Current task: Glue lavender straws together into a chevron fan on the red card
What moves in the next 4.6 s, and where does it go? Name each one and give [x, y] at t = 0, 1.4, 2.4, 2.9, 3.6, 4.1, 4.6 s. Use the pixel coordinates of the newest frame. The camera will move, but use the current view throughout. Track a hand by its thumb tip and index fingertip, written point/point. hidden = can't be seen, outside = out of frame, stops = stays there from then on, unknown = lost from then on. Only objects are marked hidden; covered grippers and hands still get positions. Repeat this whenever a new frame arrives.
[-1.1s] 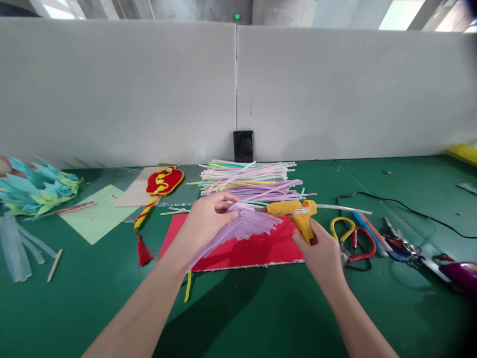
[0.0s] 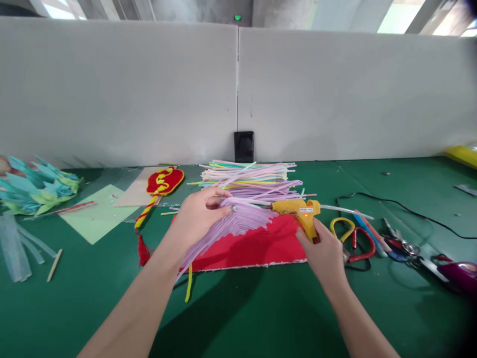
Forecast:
yellow hot glue gun: [303, 211] [308, 208] [335, 208] [328, 212] stops
lavender chevron fan of straws: [232, 220] [224, 216] [230, 219] [247, 237] [246, 235] [246, 232] [244, 230]
left hand: [230, 207]/[231, 200] [223, 204]/[223, 195] [230, 206]/[226, 197] [246, 225]/[246, 216] [247, 224]/[247, 218] [246, 220]/[246, 213] [246, 218]/[244, 210]
right hand: [300, 228]/[306, 234] [304, 226]/[309, 229] [319, 217]/[329, 223] [295, 226]/[287, 225] [293, 231]/[289, 232] [289, 232]/[286, 235] [285, 235]/[284, 235]

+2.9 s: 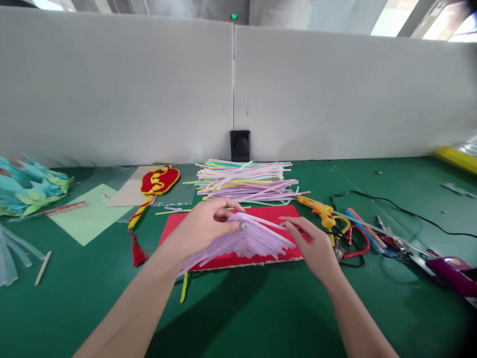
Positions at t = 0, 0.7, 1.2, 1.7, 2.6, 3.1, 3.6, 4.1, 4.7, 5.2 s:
lavender chevron fan of straws: [243, 236] [242, 233] [241, 231] [240, 229] [239, 227] [244, 228] stops
left hand: [242, 223]/[241, 215] [243, 223]/[243, 216] [242, 219]/[241, 212] [241, 217]/[240, 209] [238, 215]/[238, 207] [242, 215]/[242, 206] [242, 214]/[246, 205] [241, 213]/[242, 207] [238, 206]/[238, 205] [239, 210]/[239, 208]
right hand: [290, 224]/[282, 223] [288, 229]/[285, 230] [284, 231]/[282, 233] [280, 233]/[279, 234] [281, 232]/[280, 231] [282, 229]/[283, 211] [284, 224]/[285, 216] stops

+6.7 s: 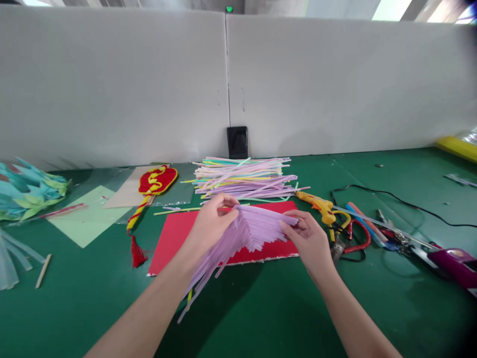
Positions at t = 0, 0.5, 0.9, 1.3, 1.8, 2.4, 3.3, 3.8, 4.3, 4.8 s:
lavender chevron fan of straws: [244, 226] [244, 226] [244, 226] [245, 226] [245, 229] [245, 235] [246, 239] stops
left hand: [236, 210]/[239, 205] [233, 205]/[237, 202] [234, 206]/[238, 203] [237, 210]/[239, 206] [241, 213]/[247, 206] [245, 220]/[253, 214] [249, 222]/[258, 216] [249, 226]/[260, 219] [248, 226]/[256, 218] [247, 223]/[249, 218]
right hand: [282, 223]/[285, 216] [282, 223]/[285, 216] [282, 223]/[285, 216] [282, 223]/[285, 216] [282, 223]/[284, 216] [279, 225]/[279, 219] [277, 226]/[277, 220] [275, 228]/[276, 220] [276, 228]/[276, 220] [277, 226]/[278, 216]

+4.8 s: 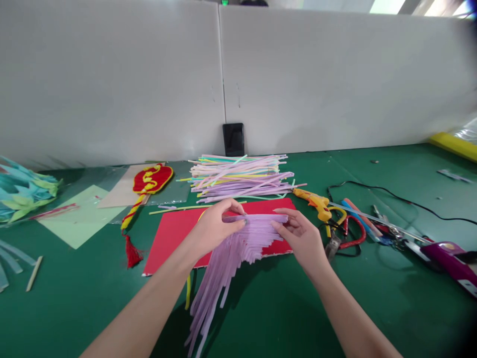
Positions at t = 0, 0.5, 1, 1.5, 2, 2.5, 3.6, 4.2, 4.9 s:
lavender chevron fan of straws: [241, 239] [242, 240] [242, 242] [242, 244] [241, 244] [222, 213] [225, 205] [241, 214] [240, 225]
long yellow pipe-cleaner stem: [189, 284] [189, 284] [189, 284] [189, 284] [189, 284] [189, 284] [189, 284] [189, 284] [192, 235]
left hand: [243, 221]/[244, 216] [244, 224]/[251, 218] [247, 225]/[258, 217] [247, 227]/[257, 218] [247, 226]/[254, 216] [221, 192]/[217, 181] [217, 195]/[204, 184] [232, 216]/[210, 202] [213, 247]/[214, 251]
right hand: [273, 224]/[274, 213] [272, 225]/[272, 217] [273, 223]/[271, 215] [278, 219]/[274, 218] [283, 215]/[276, 211] [285, 213]/[273, 218] [259, 242]/[252, 238] [268, 227]/[266, 225] [271, 225]/[268, 216]

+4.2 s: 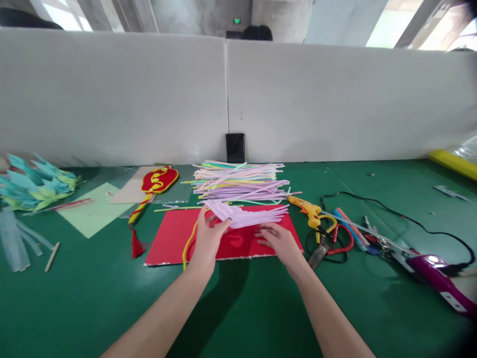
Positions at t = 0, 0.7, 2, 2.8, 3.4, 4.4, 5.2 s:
single lavender straw: hidden hidden hidden hidden hidden [298, 148] [246, 228]
long yellow pipe-cleaner stem: [189, 240] [193, 229] [157, 240] stops
left hand: [227, 218]/[209, 204] [209, 244]/[210, 248] [199, 224]/[203, 212] [221, 228]/[230, 228] [216, 226]/[224, 225] [220, 230]/[224, 219] [229, 235]/[235, 230]
right hand: [260, 229]/[259, 228] [263, 228]/[262, 220] [255, 231]/[253, 222] [250, 194]/[248, 191] [241, 189]/[239, 189] [278, 153]/[281, 158] [252, 225]/[251, 226]

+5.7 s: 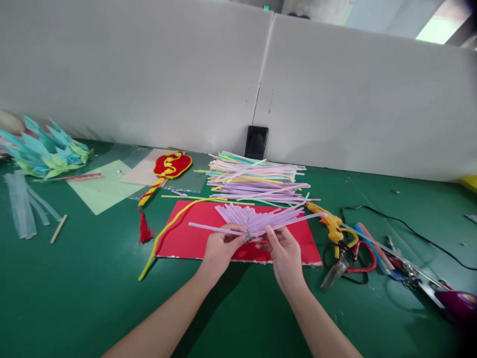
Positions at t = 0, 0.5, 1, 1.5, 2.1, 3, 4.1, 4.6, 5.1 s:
single lavender straw: [257, 235] [260, 248] [251, 241] [252, 238] [250, 240] [249, 243] [253, 240] stops
left hand: [248, 235]/[246, 234] [255, 251]/[256, 251] [245, 230]/[247, 241] [245, 231]/[245, 236] [243, 229]/[242, 237] [239, 231]/[236, 236] [244, 240]/[251, 233] [244, 241]/[252, 235] [247, 243]/[251, 236]
right hand: [269, 229]/[267, 230] [265, 230]/[266, 234] [267, 229]/[268, 230] [256, 240]/[253, 239] [256, 240]/[253, 241] [251, 244]/[245, 246] [256, 241]/[252, 243] [262, 236]/[259, 238] [261, 236]/[260, 238]

